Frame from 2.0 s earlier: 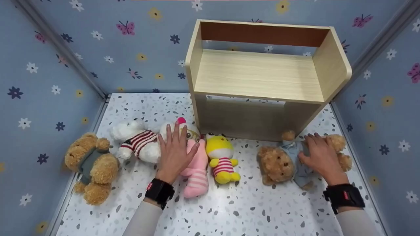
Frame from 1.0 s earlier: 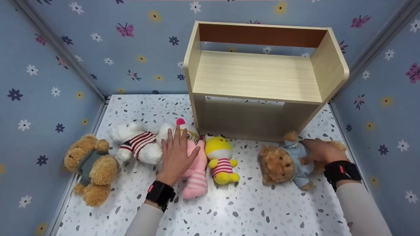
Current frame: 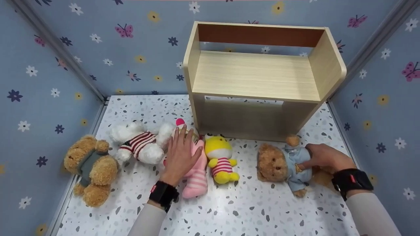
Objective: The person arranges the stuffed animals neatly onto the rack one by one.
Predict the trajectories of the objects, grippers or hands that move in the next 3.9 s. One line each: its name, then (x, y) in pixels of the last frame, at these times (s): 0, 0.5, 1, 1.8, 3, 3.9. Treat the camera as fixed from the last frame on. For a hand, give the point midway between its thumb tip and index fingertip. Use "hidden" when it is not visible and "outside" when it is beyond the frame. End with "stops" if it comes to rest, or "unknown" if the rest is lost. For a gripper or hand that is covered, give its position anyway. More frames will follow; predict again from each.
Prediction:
brown teddy bear in light blue shirt: (297, 165) (296, 163) (283, 150) (268, 147) (255, 142) (268, 122)
left hand: (192, 136) (197, 136) (217, 139) (236, 141) (236, 133) (238, 124)
right hand: (295, 156) (294, 152) (284, 143) (274, 142) (260, 146) (270, 125)

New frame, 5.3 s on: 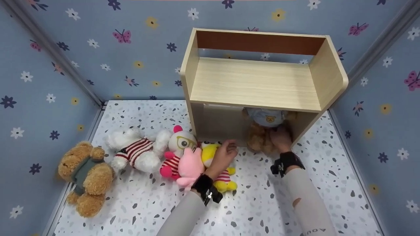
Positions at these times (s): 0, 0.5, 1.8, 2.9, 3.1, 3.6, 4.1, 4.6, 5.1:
left hand: (232, 142) (232, 143) (179, 127) (108, 136) (106, 138) (104, 142) (121, 145) (122, 147) (113, 141)
right hand: (263, 119) (269, 126) (270, 144) (272, 147) stops

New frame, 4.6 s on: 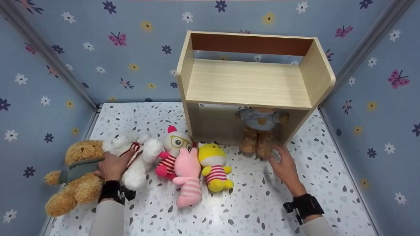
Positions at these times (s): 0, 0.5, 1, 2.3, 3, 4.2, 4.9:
white teddy bear in striped sweater: (130, 155) (133, 153) (134, 147) (210, 165) (223, 158) (230, 126) (225, 120)
left hand: (118, 149) (109, 142) (105, 132) (192, 141) (211, 131) (213, 121) (211, 117)
right hand: (267, 148) (267, 148) (266, 147) (235, 147) (232, 144) (244, 114) (243, 109)

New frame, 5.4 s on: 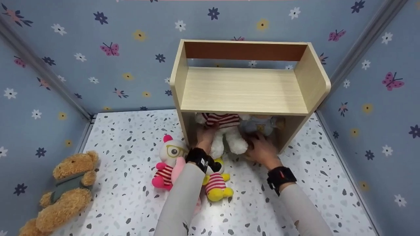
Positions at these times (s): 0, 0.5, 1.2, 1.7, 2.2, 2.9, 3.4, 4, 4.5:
white teddy bear in striped sweater: (223, 125) (225, 125) (229, 125) (235, 126) (231, 127) stops
right hand: (240, 142) (242, 140) (242, 140) (246, 137) (246, 138) (254, 141) (256, 145) stops

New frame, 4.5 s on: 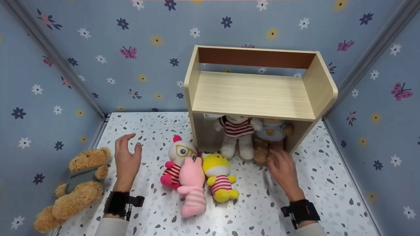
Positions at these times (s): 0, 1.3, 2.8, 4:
brown teddy bear in dark green shirt: (81, 183) (80, 182) (105, 176) (188, 165)
left hand: (133, 137) (77, 166) (104, 162) (187, 151)
right hand: (265, 151) (265, 153) (265, 151) (231, 149)

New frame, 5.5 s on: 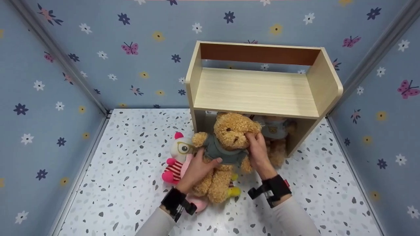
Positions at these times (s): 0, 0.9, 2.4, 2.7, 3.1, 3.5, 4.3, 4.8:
brown teddy bear in dark green shirt: (222, 153) (214, 148) (220, 124) (218, 123) (216, 123) stops
left hand: (209, 147) (204, 144) (210, 120) (227, 129) (224, 130) (223, 132) (222, 142) (211, 152)
right hand: (243, 130) (239, 142) stops

